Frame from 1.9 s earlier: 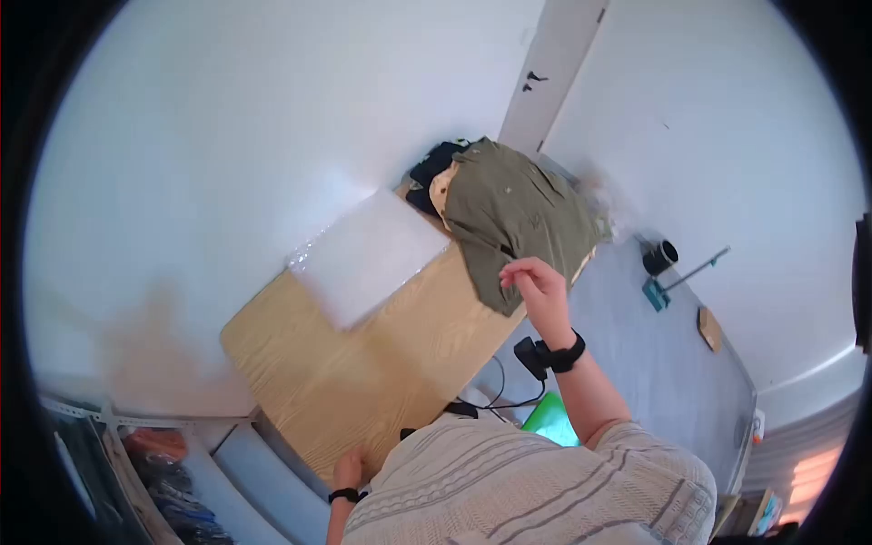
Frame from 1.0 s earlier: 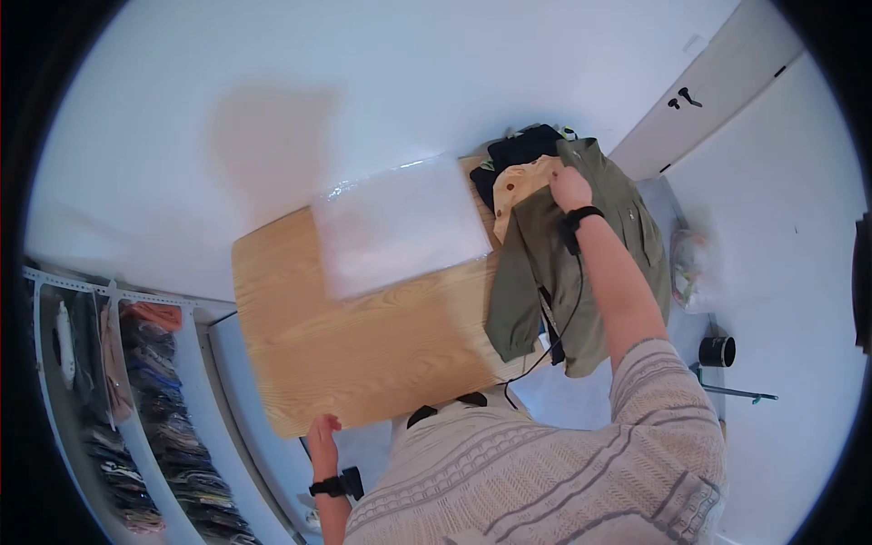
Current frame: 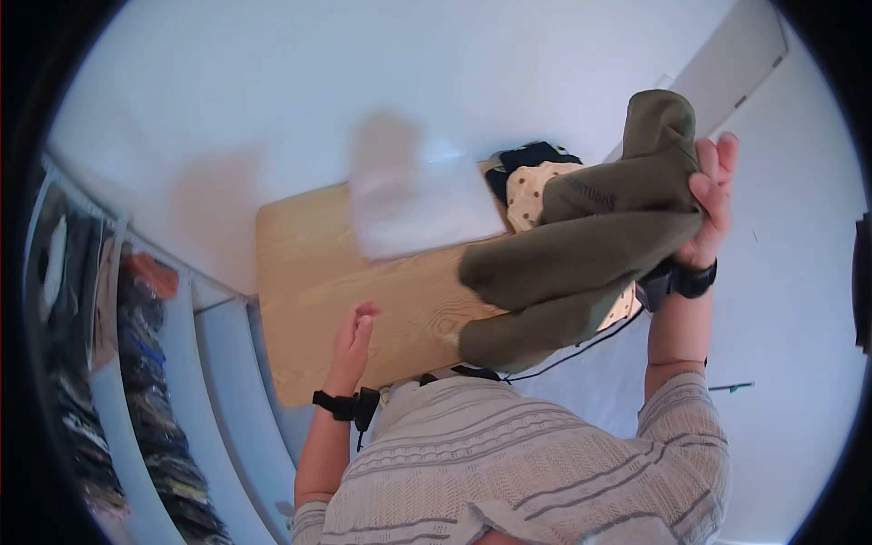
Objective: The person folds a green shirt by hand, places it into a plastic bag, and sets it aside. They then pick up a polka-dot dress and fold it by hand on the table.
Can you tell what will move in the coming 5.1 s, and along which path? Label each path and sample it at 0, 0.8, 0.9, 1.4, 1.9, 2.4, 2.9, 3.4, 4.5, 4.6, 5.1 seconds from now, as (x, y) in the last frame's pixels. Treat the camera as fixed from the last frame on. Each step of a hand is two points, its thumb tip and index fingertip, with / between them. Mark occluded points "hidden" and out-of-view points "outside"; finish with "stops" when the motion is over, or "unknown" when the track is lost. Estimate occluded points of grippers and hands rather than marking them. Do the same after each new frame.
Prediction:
olive green shirt: (593, 245) (457, 298) (440, 276) (379, 294) (421, 244) (436, 264) (415, 280) (416, 288) (422, 282) stops
left hand: (368, 319)/(374, 306) (310, 298)/(337, 280) (278, 281)/(291, 269) (131, 310)/(139, 284) (287, 160)/(301, 163) (377, 241)/(367, 231) (353, 362)/(351, 370) (360, 388)/(359, 394) (352, 386)/(355, 390) stops
right hand: (690, 173)/(709, 121) (639, 268)/(665, 244) (608, 250)/(610, 231) (522, 331)/(498, 282) (508, 308)/(500, 274) (523, 305)/(528, 294) (497, 346)/(496, 353) (500, 347)/(499, 353) (511, 250)/(523, 242) (510, 251)/(520, 243) (524, 270)/(527, 268)

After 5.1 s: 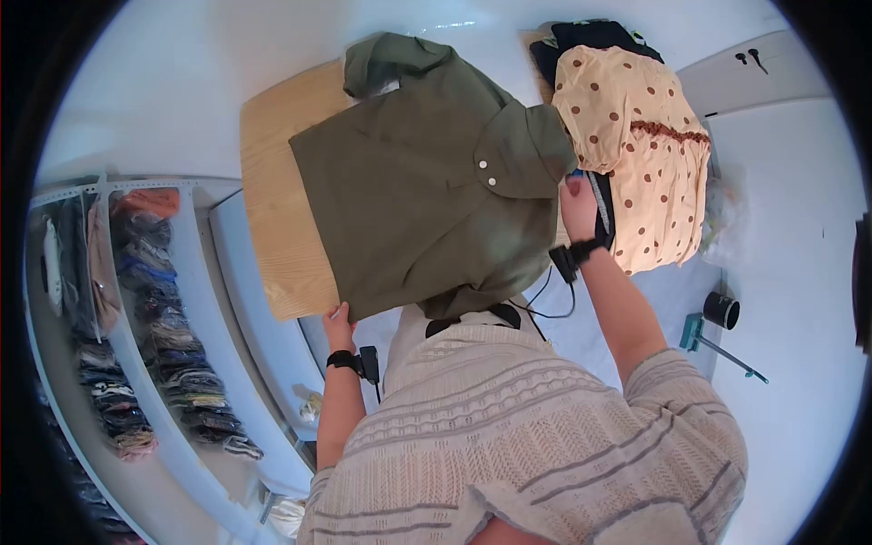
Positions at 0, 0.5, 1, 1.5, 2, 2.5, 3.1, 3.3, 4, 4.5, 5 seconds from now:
olive green shirt: (422, 184) (423, 189) (419, 200) (407, 208) (407, 175) (419, 162) (423, 161) (420, 159) (421, 168) (418, 163) (418, 176)
left hand: (342, 301)/(342, 306) (341, 302)/(346, 305) (333, 297)/(338, 300) (317, 306)/(320, 297) (298, 235)/(305, 227) (386, 251)/(392, 242) (331, 237)/(327, 213) (331, 241)/(327, 215) (324, 226)/(318, 213) (320, 223)/(314, 219) (313, 238)/(309, 234)
right hand: (563, 185)/(569, 181) (525, 270)/(516, 268) (525, 297)/(519, 286) (551, 275)/(539, 275) (527, 156)/(525, 160) (515, 229)/(512, 239) (491, 193)/(495, 194) (480, 178)/(476, 179) (527, 202)/(531, 191) (519, 183)/(527, 182) (536, 209)/(542, 207)

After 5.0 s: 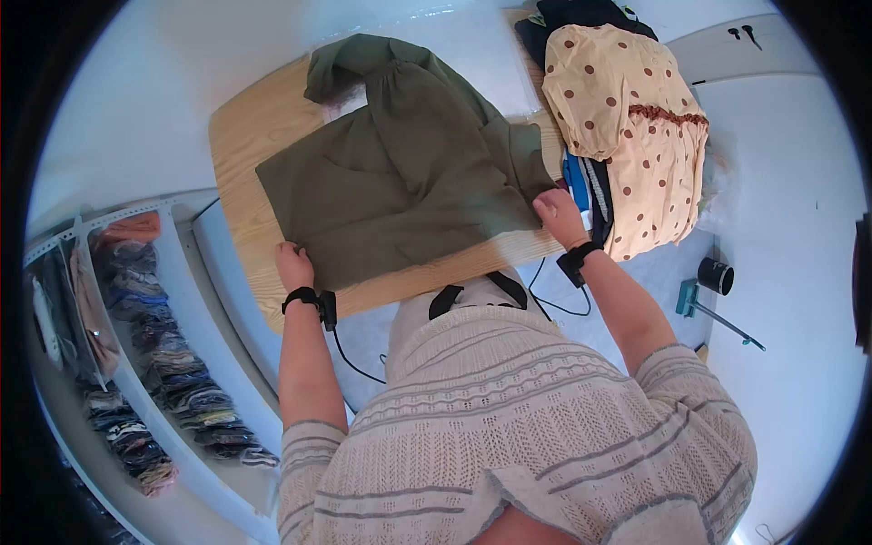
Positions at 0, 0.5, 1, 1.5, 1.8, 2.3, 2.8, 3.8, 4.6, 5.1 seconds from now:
olive green shirt: (405, 177) (408, 176) (427, 162) (438, 167) (421, 177) (406, 188) (403, 188) (390, 190) (391, 196) (381, 197)
left hand: (301, 251)/(296, 247) (302, 235)/(290, 224) (403, 82)/(421, 58) (372, 107)/(380, 95) (296, 230)/(302, 219) (306, 287)/(309, 278) (316, 285)/(316, 281) (360, 260)/(346, 234) (362, 277)/(344, 254) (270, 232)/(261, 210)
right hand: (532, 204)/(538, 200) (522, 219)/(532, 216) (531, 219)/(536, 205) (532, 220)/(539, 207) (531, 220)/(537, 207) (533, 222)/(534, 208) (538, 225)/(534, 208) (469, 239)/(446, 216) (417, 247)/(402, 221) (436, 106)/(439, 98)

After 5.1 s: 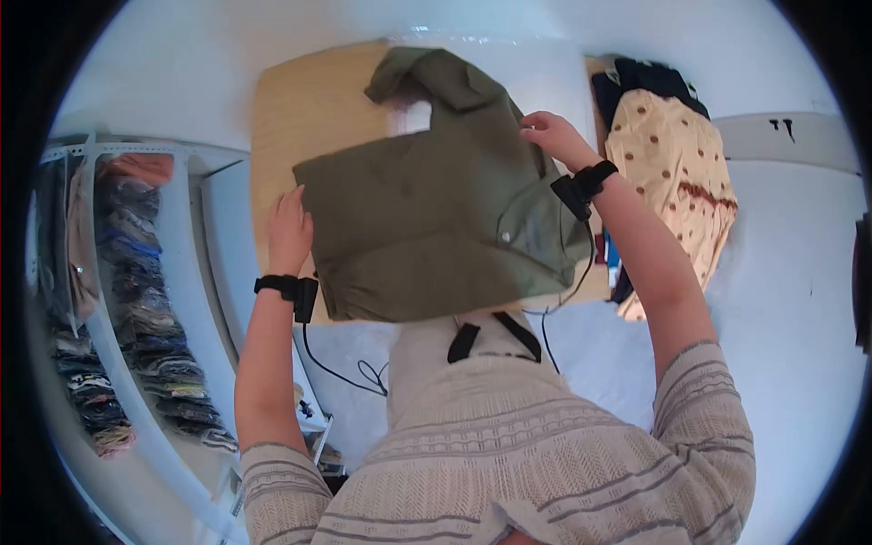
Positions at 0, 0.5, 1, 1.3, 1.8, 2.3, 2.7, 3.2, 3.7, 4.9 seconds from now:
olive green shirt: (439, 211) (429, 197) (432, 236) (440, 246) (461, 244) (465, 251) (466, 250) (450, 245) (452, 244) (445, 247)
left hand: (305, 215)/(301, 188) (314, 173)/(313, 159) (310, 245)/(315, 238) (317, 266)/(330, 250) (462, 253)/(485, 244) (508, 353)/(512, 347) (505, 340)/(510, 330) (385, 273)/(360, 250) (373, 219)/(361, 208) (387, 250)/(376, 221)
right hand: (518, 136)/(518, 127) (452, 65)/(463, 70) (558, 192)/(547, 183) (519, 251)/(511, 239) (520, 295)/(505, 276) (555, 197)/(552, 185) (557, 202)/(548, 181) (555, 196)/(549, 189) (552, 195)/(548, 188) (534, 197)/(538, 178)

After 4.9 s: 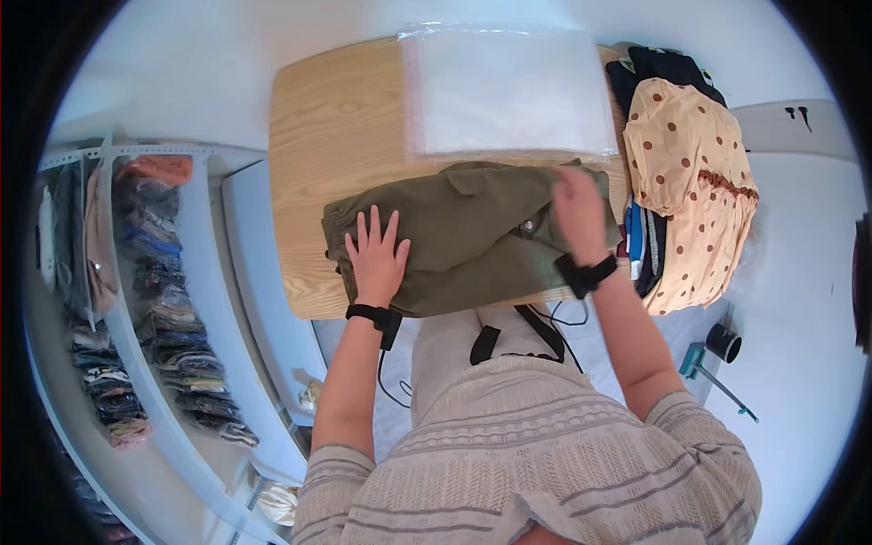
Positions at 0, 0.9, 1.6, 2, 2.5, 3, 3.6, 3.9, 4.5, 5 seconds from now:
olive green shirt: (463, 238) (456, 240) (460, 241) (468, 243) (463, 244) (442, 251) (491, 229) (501, 227) stops
left hand: (405, 242)/(394, 213) (361, 247)/(320, 249) (360, 247)/(322, 248) (357, 244)/(325, 245) (356, 260)/(358, 251) (339, 278)/(335, 266) (480, 234)/(466, 224) (543, 231)/(518, 200) (479, 190)/(467, 164) (459, 188)/(446, 188)
right hand: (552, 186)/(556, 167) (565, 170)/(569, 151) (572, 190)/(577, 176) (481, 244)/(477, 211) (460, 253)/(461, 223) (435, 262)/(433, 232) (500, 277)/(494, 256) (511, 273)/(511, 247) (546, 261)/(548, 241) (568, 226)/(562, 227)

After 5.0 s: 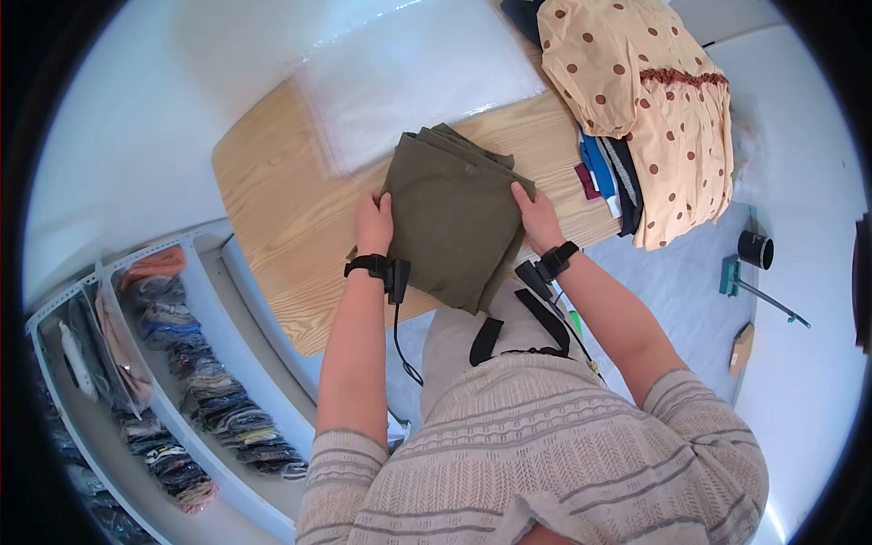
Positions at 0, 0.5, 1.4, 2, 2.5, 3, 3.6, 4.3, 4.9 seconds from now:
olive green shirt: (447, 218) (453, 226) (451, 220) (448, 220) (444, 214) (439, 213) (434, 216) (415, 231) (395, 250)
left hand: (388, 193)/(380, 197) (417, 217)/(400, 219) (481, 291)/(473, 294) (478, 286)/(471, 290) (473, 284)/(466, 287) (471, 285)/(466, 285) (476, 310)/(470, 283) (426, 312)/(429, 282) (379, 288)/(383, 283)
right hand: (510, 188)/(510, 190) (519, 256)/(520, 252) (490, 291)/(494, 293) (485, 304)/(481, 299) (483, 264)/(474, 263) (499, 226)/(491, 219) (514, 227)/(495, 205) (484, 249)/(452, 241) (429, 233)/(416, 228)

